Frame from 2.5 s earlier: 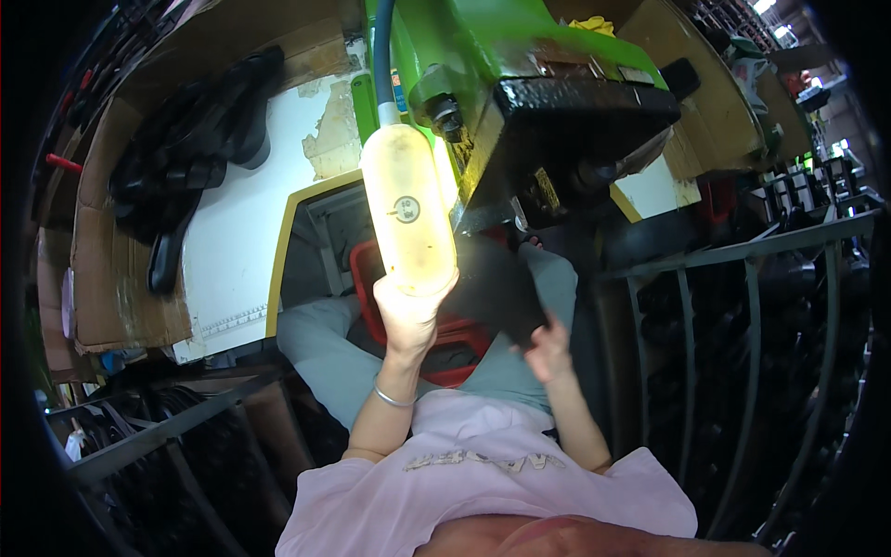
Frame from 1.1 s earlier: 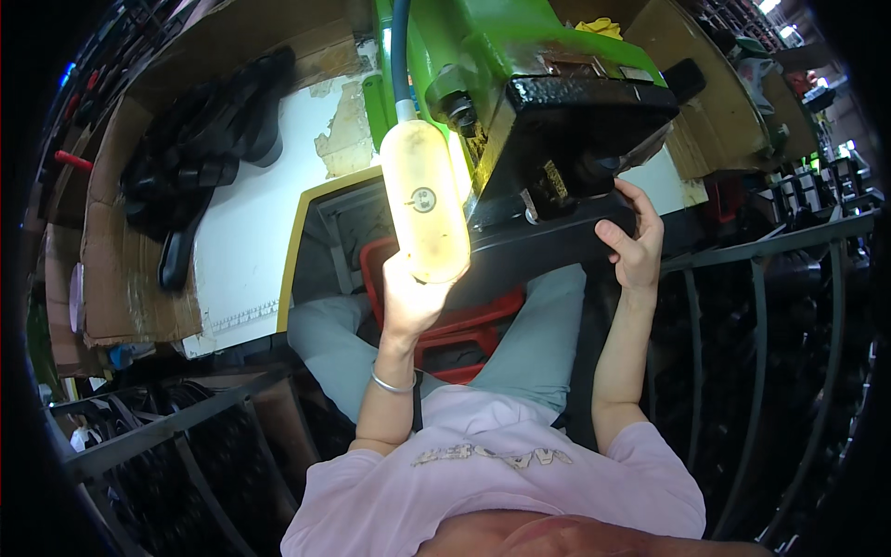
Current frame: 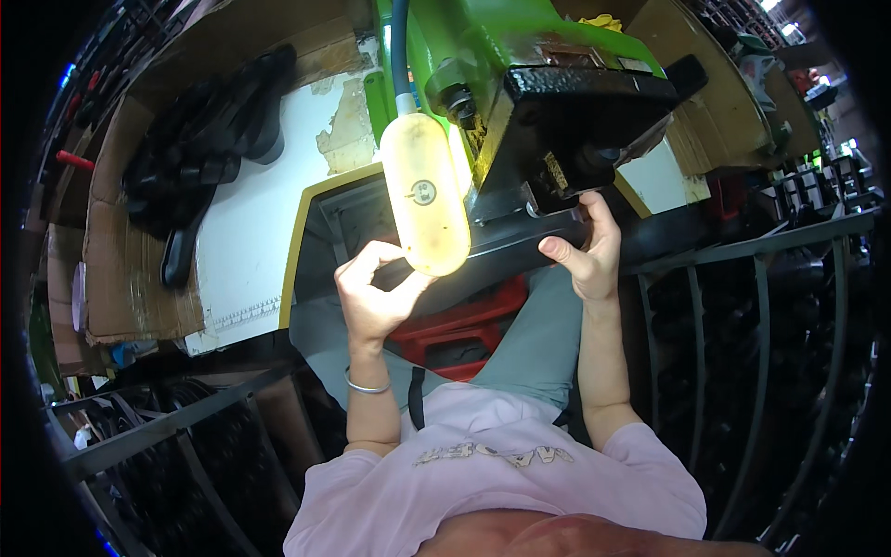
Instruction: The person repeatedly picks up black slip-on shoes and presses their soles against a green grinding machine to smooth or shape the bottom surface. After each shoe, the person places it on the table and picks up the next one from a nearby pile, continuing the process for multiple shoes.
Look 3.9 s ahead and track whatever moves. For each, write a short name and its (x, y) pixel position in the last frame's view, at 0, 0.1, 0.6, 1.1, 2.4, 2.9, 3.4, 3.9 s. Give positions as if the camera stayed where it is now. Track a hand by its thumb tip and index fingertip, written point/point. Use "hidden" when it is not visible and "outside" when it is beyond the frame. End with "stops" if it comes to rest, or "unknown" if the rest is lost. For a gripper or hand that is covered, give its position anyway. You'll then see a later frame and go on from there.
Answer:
black shoe sole: (484, 259) (474, 265) (474, 259) (466, 265) (510, 40) hidden hidden hidden
black shoe sole: hidden hidden hidden hidden (245, 90) (414, 305) (499, 283) (542, 241)
left hand: (434, 268)/(407, 259) (421, 270)/(394, 265) (459, 292)/(427, 259) (445, 296)/(419, 281) (228, 133)/(213, 122) (370, 334)/(350, 307) (508, 264)/(501, 238) (501, 280)/(483, 245)
right hand: (540, 245)/(558, 193) (524, 254)/(548, 199) (492, 283)/(530, 222) (475, 281)/(520, 222) (514, 92)/(519, 63) (477, 294)/(489, 234) (480, 359)/(471, 319) (613, 225)/(616, 204)

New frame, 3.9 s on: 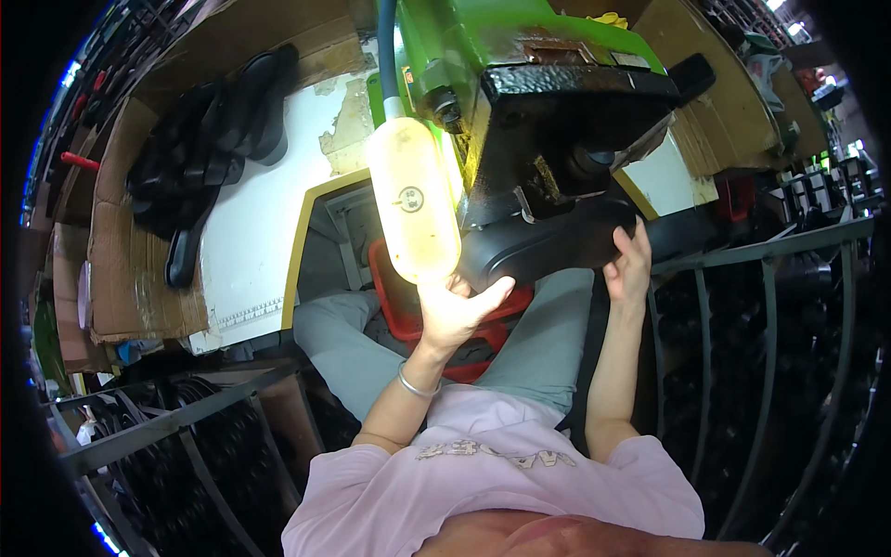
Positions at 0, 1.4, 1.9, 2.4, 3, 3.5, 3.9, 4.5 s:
black shoe sole: (546, 244) (450, 284) (504, 253) (502, 256) (461, 279) (446, 286) (495, 262) (473, 269)
left hand: (503, 284)/(485, 248) (378, 328)/(364, 299) (458, 272)/(421, 246) (449, 274)/(420, 238) (392, 286)/(374, 258) (366, 315)/(354, 290) (474, 269)/(452, 261) (438, 271)/(427, 271)
right hand: (618, 228)/(622, 206) (517, 249)/(531, 222) (585, 229)/(594, 215) (586, 234)/(592, 222) (542, 254)/(551, 236) (506, 252)/(515, 228) (550, 241)/(558, 229) (512, 246)/(523, 230)

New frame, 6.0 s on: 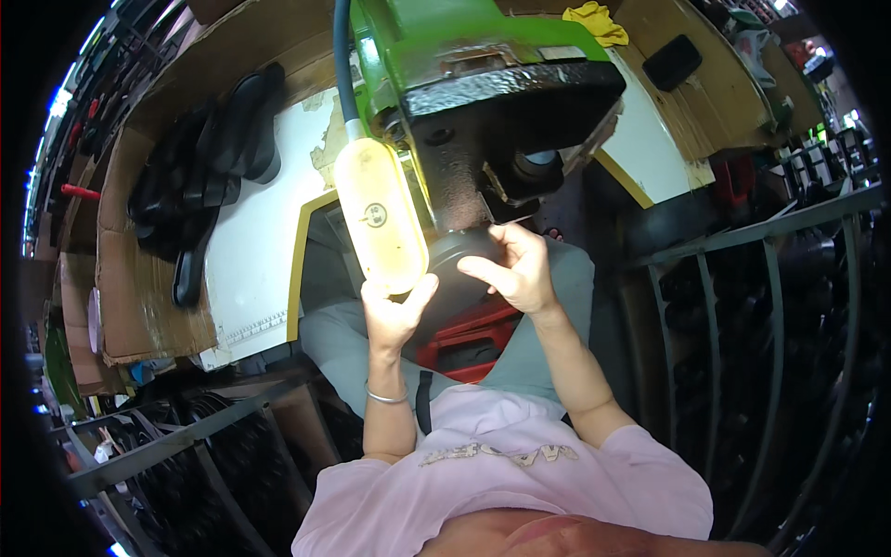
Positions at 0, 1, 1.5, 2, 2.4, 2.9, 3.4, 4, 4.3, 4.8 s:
black shoe sole: (448, 278) (543, 248) (493, 281) (544, 253) (524, 249) (547, 231) (520, 235) (524, 243) (529, 237) (484, 262)
left hand: (438, 273)/(426, 284) (510, 267)/(498, 244) (474, 258)/(466, 261) (491, 273)/(480, 259) (464, 277)/(450, 255) (477, 258)/(466, 241) (455, 273)/(446, 246) (451, 270)/(442, 246) (467, 252)/(454, 246) (414, 280)/(407, 274)
right hand: (465, 265)/(474, 250) (610, 238)/(609, 215) (494, 346)/(488, 309) (609, 257)/(618, 220) (591, 242)/(599, 205) (627, 190)/(630, 156) (604, 206)/(615, 153) (603, 202)/(614, 152) (602, 197)/(617, 144) (544, 220)/(555, 161)

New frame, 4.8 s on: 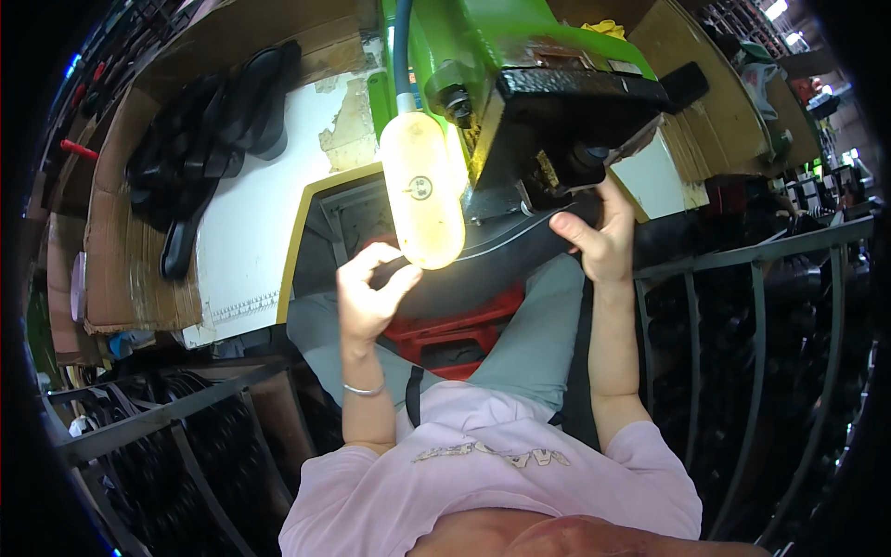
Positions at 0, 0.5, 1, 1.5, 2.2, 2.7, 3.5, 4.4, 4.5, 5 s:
black shoe sole: (490, 256) (507, 241) (448, 266) (463, 256) (458, 256) (443, 271) (455, 263) (586, 91) (580, 91) (570, 60)
left hand: (417, 269)/(411, 262) (478, 253)/(454, 232) (396, 264)/(377, 247) (468, 279)/(436, 239) (462, 279)/(430, 241) (424, 294)/(402, 274) (433, 285)/(423, 256) (262, 174)/(261, 173) (254, 140)/(236, 127) (231, 158)/(230, 138)
right hand: (553, 221)/(567, 166) (575, 222)/(594, 176) (489, 266)/(517, 221) (492, 273)/(524, 227) (488, 272)/(511, 233) (442, 285)/(475, 236) (457, 283)/(485, 244) (600, 142)/(599, 127) (593, 143)/(588, 128) (597, 139)/(597, 118)

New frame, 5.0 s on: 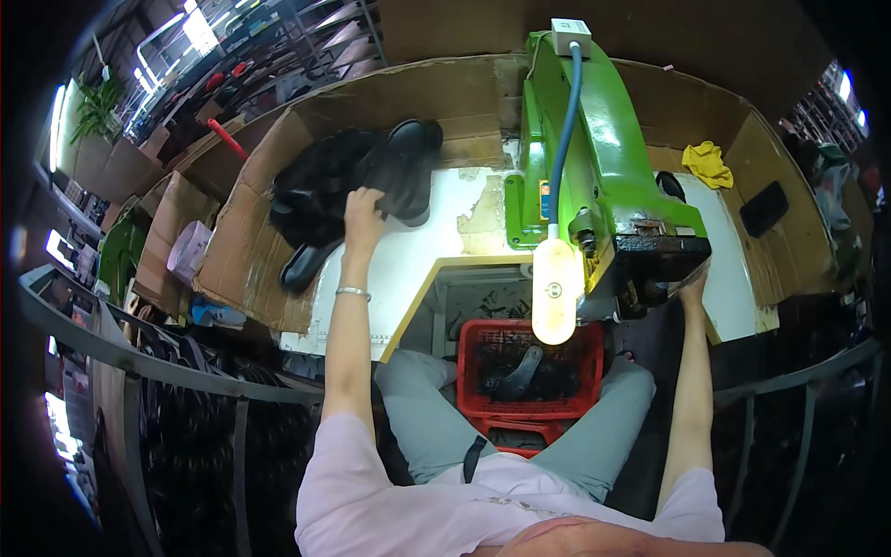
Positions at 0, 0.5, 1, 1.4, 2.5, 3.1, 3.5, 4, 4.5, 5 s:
black shoe sole: (393, 167) (509, 366) (579, 376) (601, 382) (603, 342) (564, 353) (563, 353) (533, 360) (574, 362) (572, 350)
left hand: (378, 212)/(381, 196) (458, 369)/(459, 355) (598, 372)/(591, 356) (586, 381)/(582, 351) (563, 369)/(552, 336) (494, 370)/(484, 320) (506, 360)/(495, 330) (471, 377)/(462, 350) (556, 341)/(557, 346) (542, 370)/(536, 329)
right hand: (686, 265)/(688, 245) (551, 394)/(578, 335) (541, 436)/(543, 417) (638, 421)/(649, 398) (678, 296)/(684, 276) (637, 341)/(653, 314) (643, 333)/(653, 314) (598, 351)/(613, 329) (625, 366)/(642, 341) (643, 334)/(649, 316)

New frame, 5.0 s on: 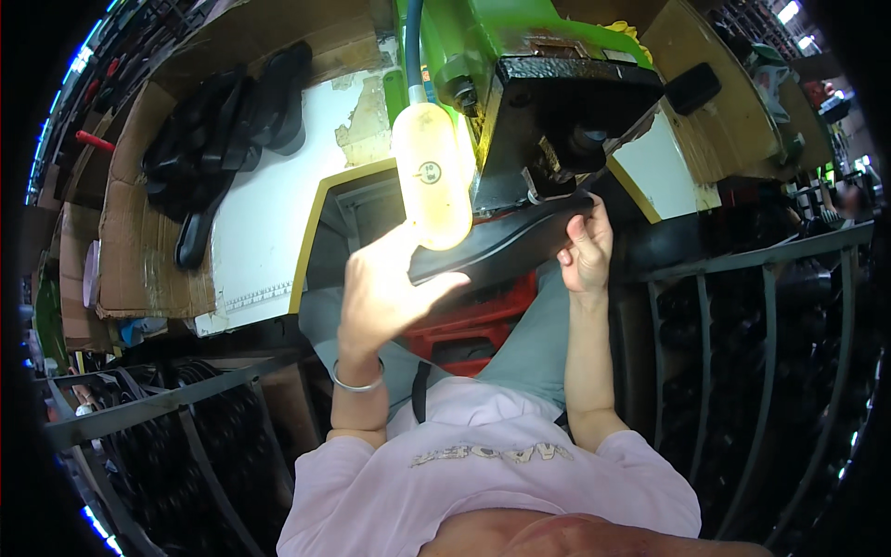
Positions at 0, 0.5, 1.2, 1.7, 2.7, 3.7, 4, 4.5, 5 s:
black shoe sole: (490, 248) (444, 275) (464, 266) (504, 273) (499, 249) (511, 242) (474, 261) (495, 245) (467, 258)
left hand: (459, 280)/(439, 232) (394, 308)/(381, 277) (461, 261)/(447, 266) (507, 252)/(500, 244) (430, 278)/(418, 249) (462, 256)/(440, 239) (418, 278)/(391, 281) (468, 257)/(443, 230) (428, 282)/(402, 267)
right hand: (574, 217)/(577, 196) (505, 240)/(514, 215) (502, 247)/(513, 223) (478, 333)/(480, 289) (567, 233)/(580, 196) (577, 224)/(591, 179) (532, 252)/(550, 198) (550, 238)/(577, 185) (504, 269)/(542, 223)

